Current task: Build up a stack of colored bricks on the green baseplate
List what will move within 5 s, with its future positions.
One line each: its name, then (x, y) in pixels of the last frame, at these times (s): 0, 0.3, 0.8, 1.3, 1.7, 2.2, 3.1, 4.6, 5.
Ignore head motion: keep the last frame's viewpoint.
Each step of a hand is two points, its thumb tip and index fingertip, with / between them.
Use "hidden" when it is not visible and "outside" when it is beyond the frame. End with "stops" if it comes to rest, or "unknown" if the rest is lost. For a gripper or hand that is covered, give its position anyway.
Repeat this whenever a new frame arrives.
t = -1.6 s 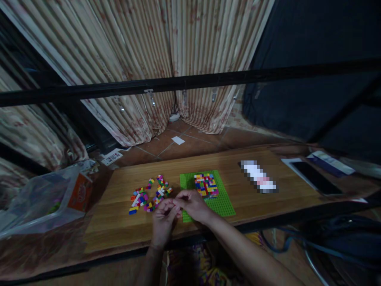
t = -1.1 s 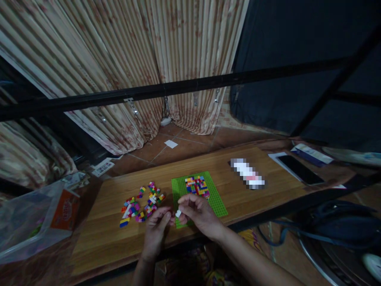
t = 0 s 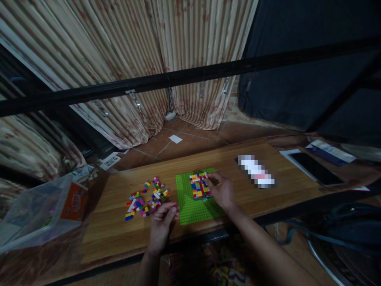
small pinkish-red brick: (177, 214) (177, 214) (177, 214) (178, 214) (176, 217) (177, 213) (198, 217) (207, 172) (207, 173)
left hand: (176, 209)/(175, 206) (176, 209)/(176, 206) (176, 210)/(176, 206) (177, 210)/(177, 207) (178, 210)/(178, 208) (176, 210)/(177, 205) (196, 215)/(196, 204) (188, 208)/(187, 203) (188, 209)/(188, 204)
right hand: (207, 179)/(206, 178) (211, 172)/(208, 172) (204, 172)/(202, 176) (205, 173)/(202, 176) (205, 174)/(203, 176) (207, 171)/(203, 174) (202, 218)/(196, 217) (209, 174)/(205, 173) (207, 174)/(206, 174)

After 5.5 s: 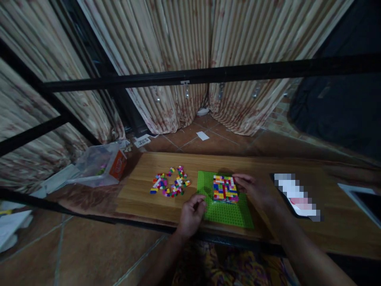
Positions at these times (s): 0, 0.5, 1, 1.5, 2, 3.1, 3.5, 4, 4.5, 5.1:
small red brick: hidden hidden hidden (155, 179) (187, 185) (228, 177) (228, 178) (225, 177) (222, 176) (222, 176)
left hand: (206, 204)/(207, 200) (153, 191)/(152, 186) (157, 187)/(157, 185) (155, 182)/(155, 179) (188, 188)/(190, 187) (227, 178)/(227, 178) (226, 178)/(228, 180) (225, 177)/(228, 180) (164, 195)/(165, 192) (158, 193)/(157, 191)
right hand: (235, 178)/(232, 176) (252, 201)/(250, 200) (249, 206)/(247, 204) (248, 206)/(246, 203) (246, 201)/(243, 200) (250, 202)/(243, 200) (250, 203)/(243, 201) (248, 203)/(242, 201) (248, 207)/(244, 202) (247, 206)/(245, 202)

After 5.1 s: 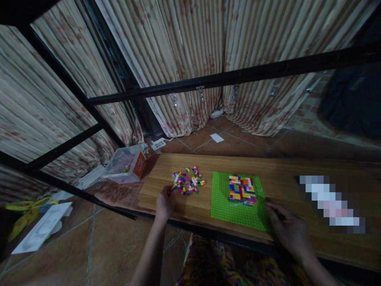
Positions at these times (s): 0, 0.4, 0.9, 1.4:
blue brick: (173, 189) (215, 204) (233, 217) (225, 207)
yellow brick: (173, 187) (218, 204) (239, 218) (255, 211)
left hand: (175, 191)/(174, 188) (215, 205)/(214, 209) (236, 221)/(231, 228) (228, 211)/(225, 216)
right hand: (268, 209)/(266, 205) (239, 208)/(236, 200) (236, 221)/(235, 223) (256, 206)/(252, 198)

